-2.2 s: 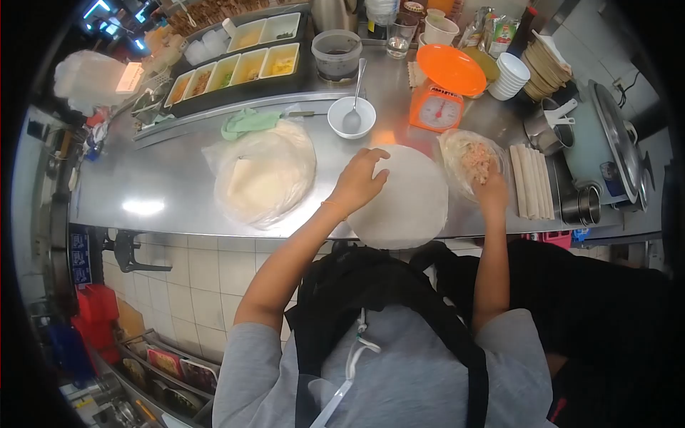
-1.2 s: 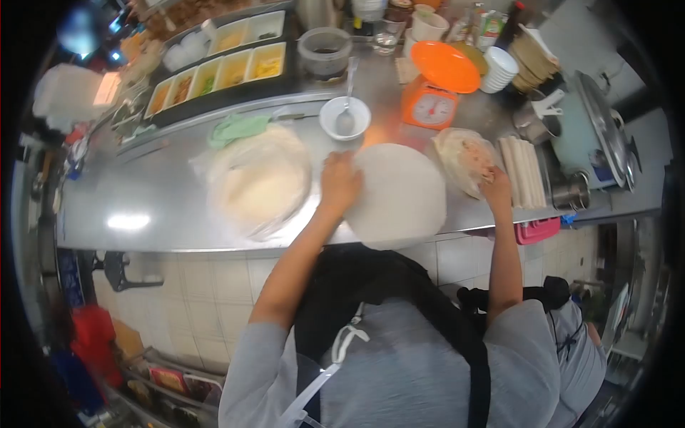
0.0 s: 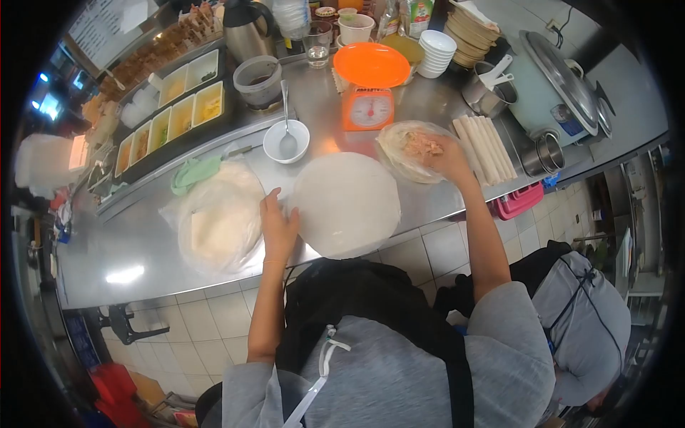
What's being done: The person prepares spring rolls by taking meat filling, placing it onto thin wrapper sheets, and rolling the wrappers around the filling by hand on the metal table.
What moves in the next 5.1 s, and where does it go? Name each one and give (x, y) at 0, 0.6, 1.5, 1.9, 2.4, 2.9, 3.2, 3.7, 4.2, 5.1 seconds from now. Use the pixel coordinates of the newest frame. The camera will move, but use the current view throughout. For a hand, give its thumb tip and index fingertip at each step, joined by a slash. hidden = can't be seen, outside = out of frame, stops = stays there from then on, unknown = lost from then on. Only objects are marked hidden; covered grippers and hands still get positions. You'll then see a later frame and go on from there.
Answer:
portion of pink meat filling: (430, 150) (431, 116) (431, 95) (367, 65) stops
left hand: (294, 211)/(278, 189) (278, 249)/(267, 233) (274, 256)/(268, 243) (272, 267)/(264, 253) (279, 265)/(270, 249) (287, 260)/(280, 247) (287, 263)/(278, 249) (281, 268)/(274, 254) (281, 262)/(273, 247) (274, 249)/(269, 236)
right hand: (425, 159)/(426, 138) (426, 123)/(425, 113) (428, 95)/(423, 80) (360, 66)/(364, 55) (428, 133)/(431, 133) (438, 147)/(440, 145) (412, 148)/(413, 144) (425, 146)/(430, 145) (384, 46)/(379, 45) (436, 143)/(432, 140)

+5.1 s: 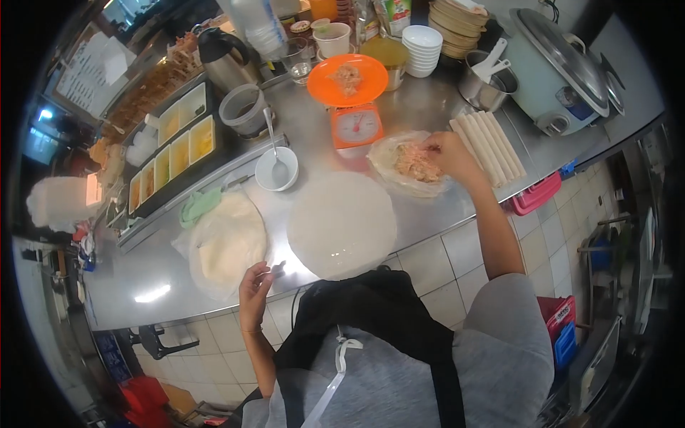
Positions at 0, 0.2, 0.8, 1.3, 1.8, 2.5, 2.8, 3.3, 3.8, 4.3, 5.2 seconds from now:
left hand: (271, 277)/(267, 264) (280, 268)/(275, 255) (281, 275)/(276, 261) (278, 299)/(270, 285) (288, 292)/(281, 277) (269, 315)/(260, 303) (264, 324)/(255, 313) (258, 321)/(249, 310) (253, 328)/(245, 316) (254, 330)/(245, 318) (274, 307)/(266, 294)
right hand: (424, 154)/(420, 151) (410, 170)/(407, 165) (396, 115)/(396, 113) (355, 69)/(354, 60) (406, 150)/(402, 145) (403, 165)/(402, 163) (403, 165)/(406, 163) (348, 67)/(343, 59) (366, 60)/(364, 53) (348, 86)/(342, 59) (363, 66)/(354, 64)

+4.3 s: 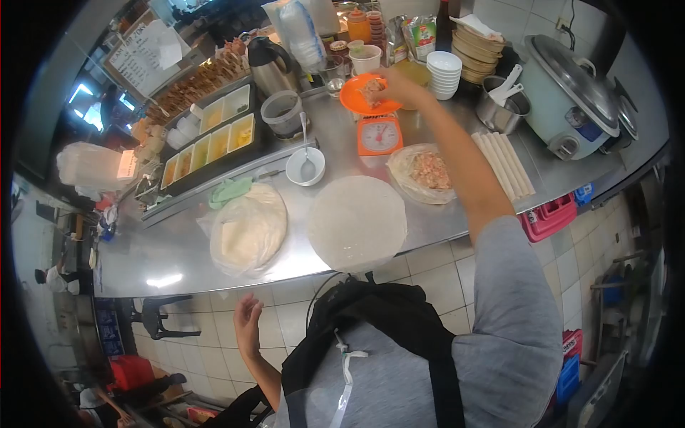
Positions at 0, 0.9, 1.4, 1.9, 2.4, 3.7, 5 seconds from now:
portion of pink meat filling: (371, 92) (382, 88) (398, 79) (367, 204) (354, 230) stops
clear plastic bag of meat filling: (425, 173) (425, 173) (425, 173) (425, 173) (425, 173) (444, 162) (433, 181)
left hand: (260, 305)/(252, 295) (283, 286)/(278, 273) (338, 251)/(336, 233) (326, 234)/(324, 217) (302, 259)/(295, 245) (462, 164)/(454, 155) (335, 245)/(319, 215)
right hand: (373, 98)/(370, 76) (385, 80)/(379, 79) (398, 75)/(392, 73) (365, 212)/(358, 200) (451, 121)/(445, 120) (474, 139)/(467, 140) (353, 240)/(344, 219)

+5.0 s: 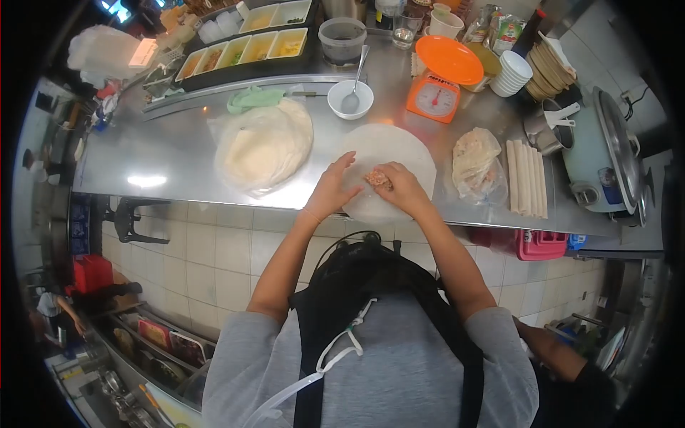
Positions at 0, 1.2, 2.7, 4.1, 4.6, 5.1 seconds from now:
portion of pink meat filling: (378, 179) (394, 173) (378, 179) (383, 179) (369, 179) (365, 181)
left hand: (360, 190)/(355, 153) (364, 167)/(363, 144) (374, 184)/(376, 166) (376, 183)/(376, 178) (360, 189)/(356, 169) (363, 192)/(361, 163)
right hand: (379, 191)/(377, 167) (402, 180)/(400, 158) (391, 181)/(387, 176) (390, 180)/(390, 175) (380, 187)/(379, 172) (370, 187)/(365, 176)

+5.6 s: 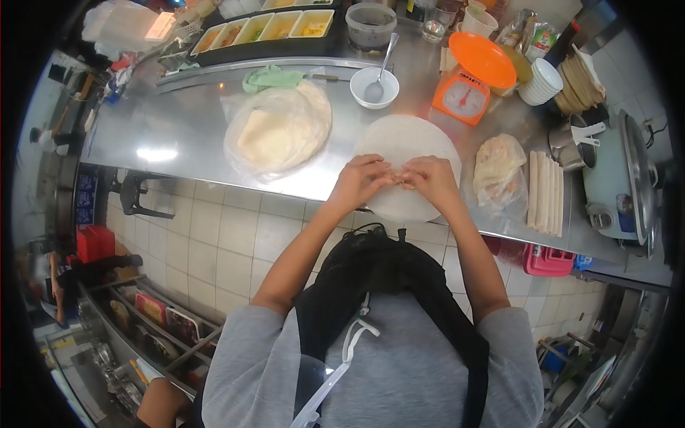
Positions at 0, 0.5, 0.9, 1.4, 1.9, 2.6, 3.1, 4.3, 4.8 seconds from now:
portion of pink meat filling: (396, 177) (404, 179) (413, 179) (414, 181) (414, 182) (413, 184) (377, 204) (415, 182) (401, 179)
left hand: (386, 178)/(386, 171) (405, 188)/(409, 161) (415, 187)/(423, 161) (422, 186)/(422, 186) (424, 194)/(436, 169) (427, 184)/(438, 177) (350, 201)/(344, 183) (400, 187)/(404, 170) (372, 184)/(373, 161)
right hand: (406, 178)/(403, 175) (417, 186)/(414, 170) (428, 189)/(426, 175) (432, 190)/(432, 180) (437, 192)/(436, 182) (501, 199)/(504, 196) (494, 186)/(505, 180) (447, 184)/(445, 177) (432, 194)/(431, 179)

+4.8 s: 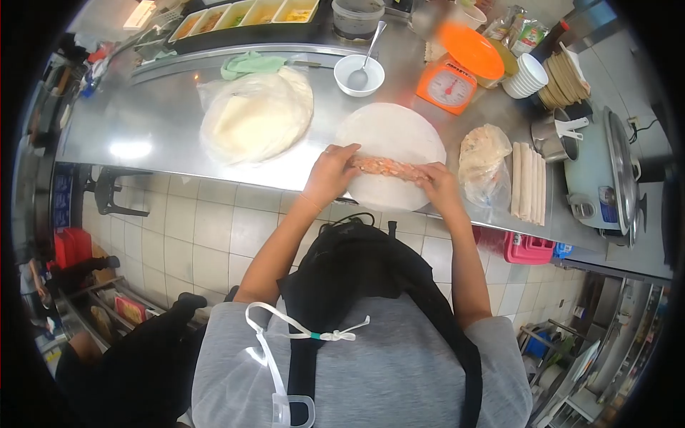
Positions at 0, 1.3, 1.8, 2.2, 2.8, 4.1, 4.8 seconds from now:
portion of pink meat filling: (386, 168) (370, 165) (377, 166) (371, 165) (377, 165) (403, 172) (404, 172)
left hand: (356, 173)/(357, 149) (358, 167)/(361, 156) (367, 172)/(370, 159) (353, 174)/(350, 148) (366, 173)/(372, 142) (413, 179)/(423, 153) (421, 177)/(427, 169)
right hand: (418, 183)/(416, 168) (377, 169)/(375, 163) (385, 169)/(383, 163) (381, 169)/(381, 160) (388, 175)/(389, 162) (423, 181)/(424, 170) (435, 182)/(435, 172)

